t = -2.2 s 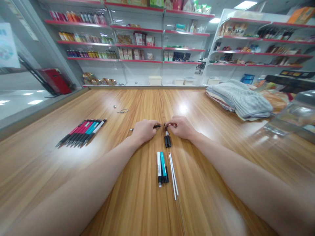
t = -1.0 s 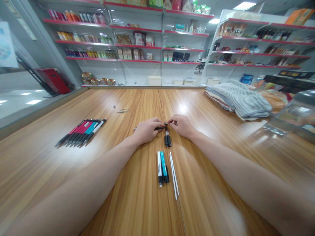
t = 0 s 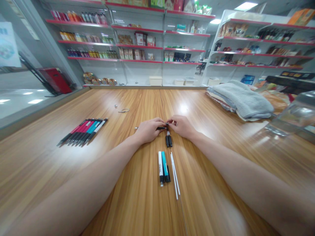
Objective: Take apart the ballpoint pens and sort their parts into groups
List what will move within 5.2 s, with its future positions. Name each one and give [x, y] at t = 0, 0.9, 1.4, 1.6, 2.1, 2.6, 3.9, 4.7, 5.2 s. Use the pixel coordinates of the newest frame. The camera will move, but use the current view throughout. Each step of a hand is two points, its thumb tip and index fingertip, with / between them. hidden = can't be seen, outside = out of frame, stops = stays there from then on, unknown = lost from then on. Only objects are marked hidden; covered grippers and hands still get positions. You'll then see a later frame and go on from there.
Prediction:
black pen grip section: [161, 128] [161, 128] [161, 128] [160, 129] [160, 129] [160, 129] [152, 132] [164, 132] [164, 132]
left hand: [164, 129]/[167, 127] [162, 129]/[166, 127] [162, 129]/[166, 127] [162, 130]/[166, 126] [161, 129]/[162, 125] [161, 129]/[163, 125] [155, 131]/[153, 130] [160, 134]/[166, 127] [162, 135]/[161, 136]
right hand: [171, 124]/[168, 124] [172, 124]/[168, 124] [172, 124]/[168, 124] [172, 124]/[168, 124] [172, 124]/[168, 123] [173, 124]/[168, 123] [179, 120]/[177, 120] [169, 133]/[169, 134] [170, 132]/[170, 134]

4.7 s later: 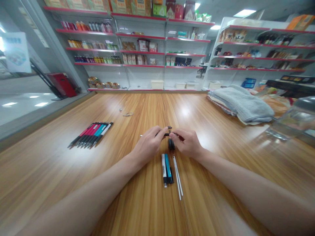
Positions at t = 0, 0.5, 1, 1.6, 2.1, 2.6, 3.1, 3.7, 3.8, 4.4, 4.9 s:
teal pen barrel: [153, 135] hidden hidden hidden hidden hidden hidden [147, 142] [147, 142] [146, 141] [148, 144]
black pen grip section: [167, 135] [167, 135] [167, 136] [168, 137] [172, 135] [173, 137] [174, 139] [182, 145] [181, 145] [175, 143] [175, 143]
white ink refill: hidden hidden hidden hidden [164, 137] [166, 138] [166, 140] [165, 140] [165, 140] [164, 140] [164, 145]
left hand: [163, 137]/[169, 130] [165, 138]/[164, 139] [165, 139]/[162, 142] [165, 140]/[162, 142] [161, 139]/[162, 141] [165, 141]/[164, 142] [166, 142]/[161, 145] [164, 142]/[159, 144] [164, 141]/[159, 144] [162, 141]/[159, 144] [164, 147]/[166, 147]
right hand: [172, 136]/[171, 138] [172, 135]/[172, 137] [172, 136]/[173, 138] [173, 136]/[173, 132] [177, 134]/[173, 134] [178, 133]/[174, 136] [178, 135]/[174, 138] [180, 140]/[177, 138] [179, 140]/[176, 137] [182, 137]/[178, 136] [180, 139]/[177, 139]

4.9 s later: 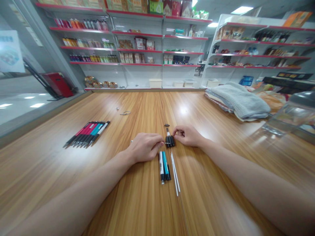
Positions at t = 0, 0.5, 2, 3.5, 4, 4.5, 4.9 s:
white ink refill: [162, 142] [163, 144] [160, 134] [158, 132] stops
left hand: [162, 144]/[164, 145] [162, 146]/[165, 146] [159, 135]/[156, 139] stops
right hand: [177, 137]/[174, 136] [176, 137]/[175, 137] [177, 127]/[178, 128] [173, 131]/[171, 131] stops

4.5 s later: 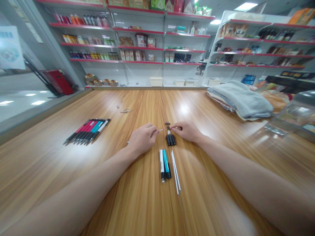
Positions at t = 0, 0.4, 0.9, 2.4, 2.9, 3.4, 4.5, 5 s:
white ink refill: [159, 130] [159, 130] [162, 134] [161, 133] [161, 134] hidden [177, 122] [185, 160]
left hand: [158, 131]/[156, 136] [158, 131]/[156, 135] [160, 135]/[165, 129] [159, 135]/[164, 130] [160, 135]/[164, 130] [160, 134]/[163, 134] [158, 132]/[158, 135] [159, 133]/[158, 136]

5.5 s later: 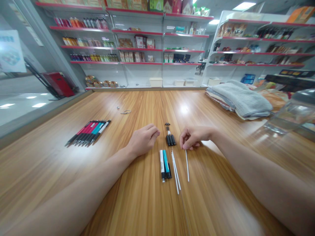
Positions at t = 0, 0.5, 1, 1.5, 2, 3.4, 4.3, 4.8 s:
white ink refill: [187, 164] [185, 174] [180, 173] [180, 173] [179, 173] [177, 171] stops
right hand: [185, 150]/[183, 150] [184, 158]/[182, 160] [181, 155]/[175, 156] [179, 161]/[186, 159] [178, 165]/[187, 161] [174, 161]/[186, 161] [172, 160]/[185, 159] [172, 158]/[184, 159]

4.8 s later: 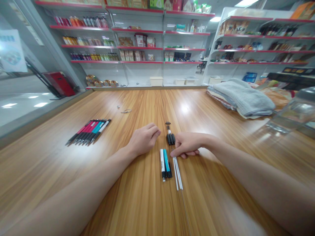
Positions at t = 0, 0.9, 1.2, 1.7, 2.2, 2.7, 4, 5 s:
teal pen barrel: hidden hidden hidden hidden hidden hidden [149, 128] [164, 132]
left hand: [159, 132]/[159, 136] [160, 133]/[159, 136] [160, 133]/[159, 136] [160, 133]/[159, 136] [160, 133]/[159, 136] [160, 133]/[158, 136] [155, 127]/[157, 126] [166, 136]/[169, 125]
right hand: [173, 158]/[185, 158] [176, 165]/[186, 159] [175, 164]/[185, 159] [175, 162]/[184, 159] [178, 164]/[184, 161] [182, 165]/[181, 163] [180, 123]/[183, 127] [168, 131]/[168, 132]

